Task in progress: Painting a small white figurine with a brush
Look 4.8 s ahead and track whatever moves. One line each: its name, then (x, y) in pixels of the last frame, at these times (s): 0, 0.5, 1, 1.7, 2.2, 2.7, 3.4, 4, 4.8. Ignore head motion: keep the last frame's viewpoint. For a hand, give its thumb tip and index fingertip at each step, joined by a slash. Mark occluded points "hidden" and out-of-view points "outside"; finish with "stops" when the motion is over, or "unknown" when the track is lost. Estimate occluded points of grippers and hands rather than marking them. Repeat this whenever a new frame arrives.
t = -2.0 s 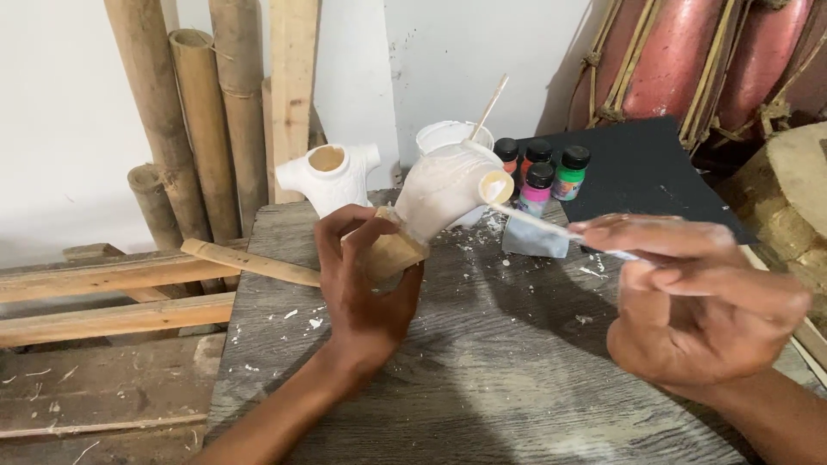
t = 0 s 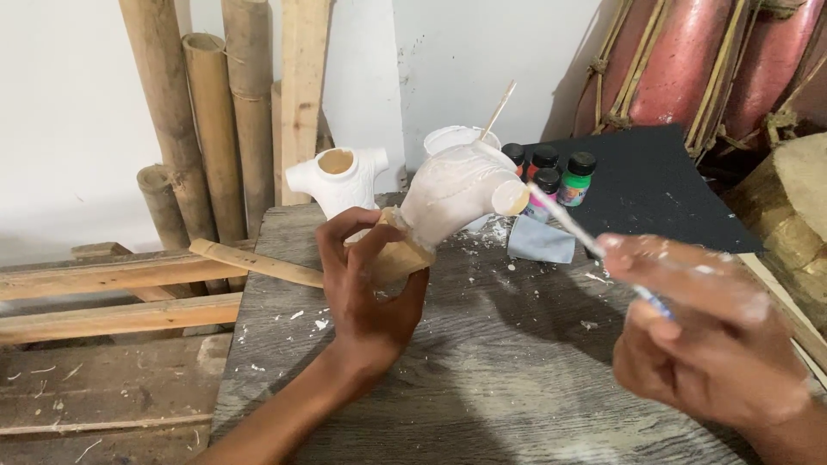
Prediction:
thin blue and white paintbrush: (600, 252) (573, 280) (590, 262) (605, 261) (602, 263) (573, 288) (575, 298) (576, 300) (600, 253)
right hand: (625, 302)/(618, 294) (626, 325)/(583, 279) (629, 314)/(610, 295) (644, 322)/(661, 314) (633, 326)/(640, 278) (623, 355)/(591, 301) (638, 369)/(607, 310) (626, 362)/(604, 308) (635, 338)/(621, 282)

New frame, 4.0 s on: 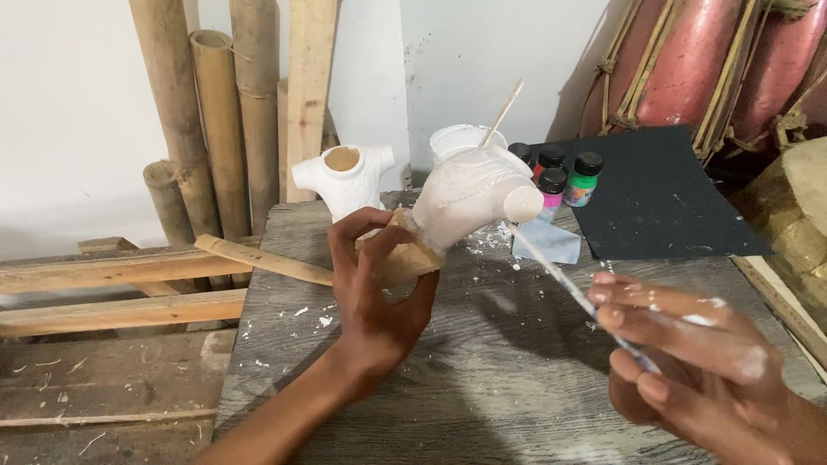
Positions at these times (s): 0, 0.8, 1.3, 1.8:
thin blue and white paintbrush: (583, 300) (607, 253) (578, 286) (597, 269)
right hand: (634, 362)/(612, 308) (642, 339)/(629, 282) (644, 341)/(595, 288) (613, 340)/(610, 310)

